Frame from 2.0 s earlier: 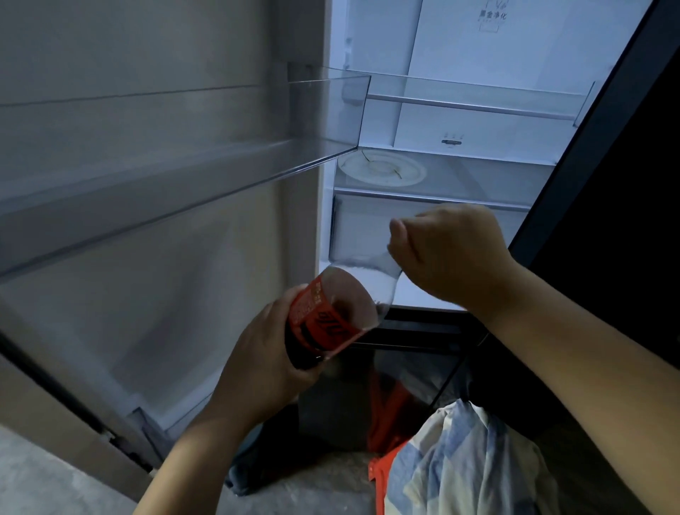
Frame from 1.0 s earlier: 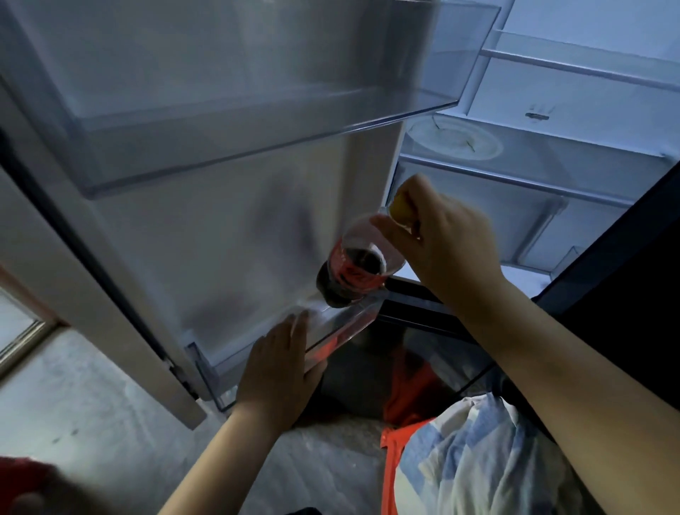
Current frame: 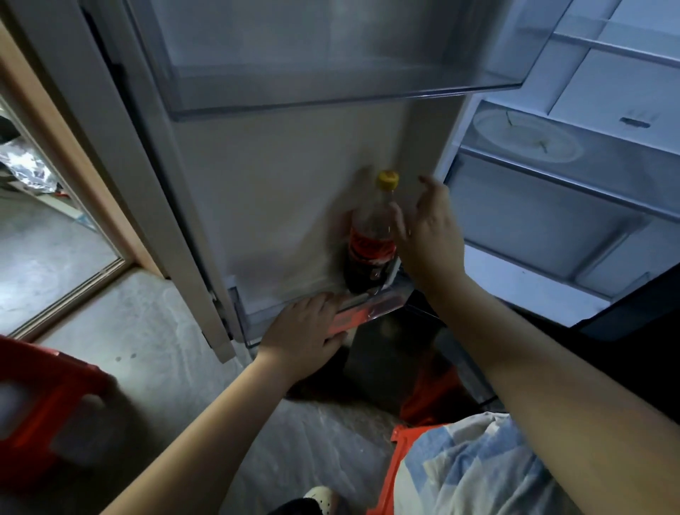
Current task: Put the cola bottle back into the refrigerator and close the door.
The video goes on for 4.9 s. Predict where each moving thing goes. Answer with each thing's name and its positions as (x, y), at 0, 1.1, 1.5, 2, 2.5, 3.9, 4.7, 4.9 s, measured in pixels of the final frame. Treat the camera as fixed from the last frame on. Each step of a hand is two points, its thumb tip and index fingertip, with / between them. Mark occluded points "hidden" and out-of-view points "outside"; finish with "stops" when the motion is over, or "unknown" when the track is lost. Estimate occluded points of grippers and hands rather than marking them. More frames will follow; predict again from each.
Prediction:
left refrigerator door: (282, 159) (354, 204) (428, 243) (502, 347) (576, 346) outside outside outside
left hand: (342, 332)/(339, 300) (386, 446)/(385, 381) (446, 473)/(449, 407) (401, 511)/(416, 467) (437, 475)/(493, 436) outside outside outside
right hand: (393, 203)/(417, 181) (443, 363)/(404, 315) (479, 408)/(439, 361) (472, 424)/(439, 379) (515, 418)/(484, 379) outside outside outside

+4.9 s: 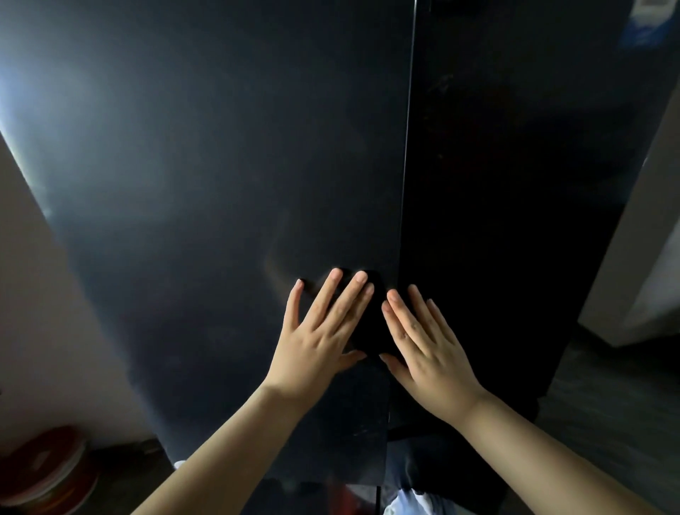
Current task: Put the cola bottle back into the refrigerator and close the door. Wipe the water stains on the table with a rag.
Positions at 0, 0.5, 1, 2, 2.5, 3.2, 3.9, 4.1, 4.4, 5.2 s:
left refrigerator door: (234, 223) (233, 199) (217, 211) outside hidden hidden hidden hidden hidden hidden
left hand: (358, 344)/(362, 281) (355, 310)/(358, 251) (360, 312)/(352, 259) unknown
right hand: (385, 348)/(387, 298) (386, 320)/(385, 272) (388, 327)/(382, 292) unknown

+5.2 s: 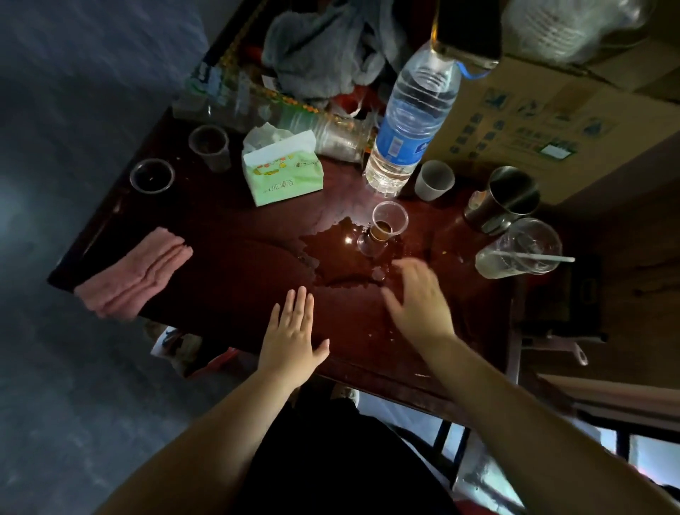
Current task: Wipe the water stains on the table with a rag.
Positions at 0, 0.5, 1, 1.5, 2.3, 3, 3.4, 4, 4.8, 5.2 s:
small clear plastic cup with a little cola: (387, 222) (383, 220) (393, 228) (481, 293) (496, 308) stops
pink rag: (135, 274) (135, 274) (135, 274) (135, 274) (135, 274) (135, 274) (140, 267) (228, 266) (269, 244) (303, 226)
left hand: (327, 335)/(305, 295) (326, 339)/(303, 299) (327, 334)/(306, 291) (328, 335)/(307, 291) (328, 335)/(309, 291) (265, 343)/(265, 299) (155, 291)/(149, 253) (255, 278)/(243, 244) (283, 255)/(275, 224) (314, 234)/(310, 203)
right hand: (384, 287)/(395, 263) (373, 227)/(389, 193) (385, 237)/(405, 197) (474, 300)/(504, 268) (454, 326)/(478, 299) (322, 360)/(352, 325) (318, 362)/(351, 325) (316, 364)/(351, 323) (362, 333)/(383, 309) (365, 335)/(382, 309)

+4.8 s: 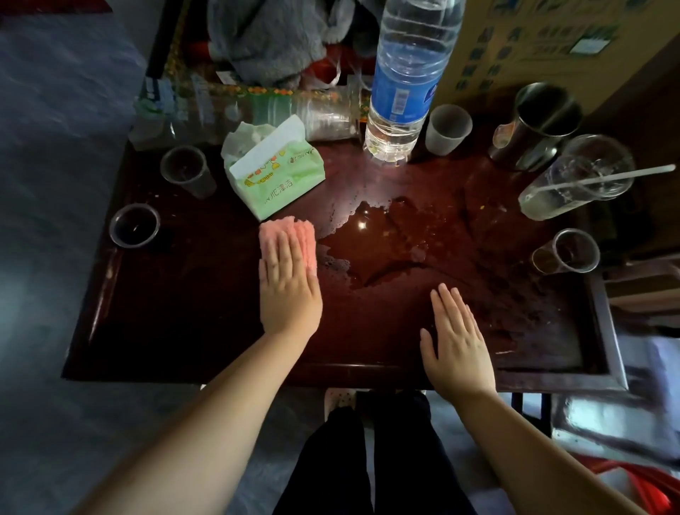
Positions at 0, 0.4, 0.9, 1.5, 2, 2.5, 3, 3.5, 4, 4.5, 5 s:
pink rag: (288, 260) (319, 228) (333, 259) (363, 212) (368, 243) (365, 246) (381, 208) (387, 245) (388, 234) (413, 219) (428, 246)
left hand: (308, 268)/(287, 235) (333, 233)/(318, 200) (348, 272)/(330, 236) (371, 230)/(374, 193) (382, 264)/(382, 228) (379, 244)/(377, 212) (395, 210)/(404, 179) (395, 257)/(410, 223) (401, 229)/(386, 198) (420, 229)/(437, 199) (440, 249)/(429, 215)
right hand: (424, 328)/(436, 292) (427, 329)/(436, 293) (428, 329)/(436, 291) (428, 329)/(436, 294) (429, 330)/(436, 293) (429, 330)/(436, 294) (426, 330)/(435, 293) (428, 330)/(436, 293) (476, 326)/(483, 292) (482, 327)/(482, 294) (483, 326)/(484, 292)

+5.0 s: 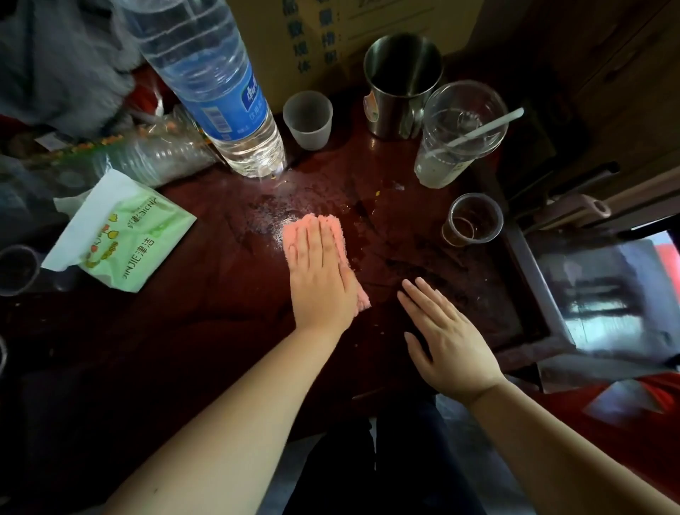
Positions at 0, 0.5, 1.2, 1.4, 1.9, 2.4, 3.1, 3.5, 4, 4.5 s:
pink rag: (324, 262) (346, 205) (370, 216) (367, 237) (353, 259) (378, 202) (358, 282) (256, 305) (335, 230) (299, 275)
left hand: (339, 259)/(320, 224) (365, 206)/(364, 167) (374, 228)/(401, 200) (369, 250)/(399, 223) (369, 265)/(369, 220) (389, 211)/(405, 174) (360, 294)/(389, 262) (268, 309)/(269, 263) (359, 240)/(348, 200) (312, 294)/(311, 254)

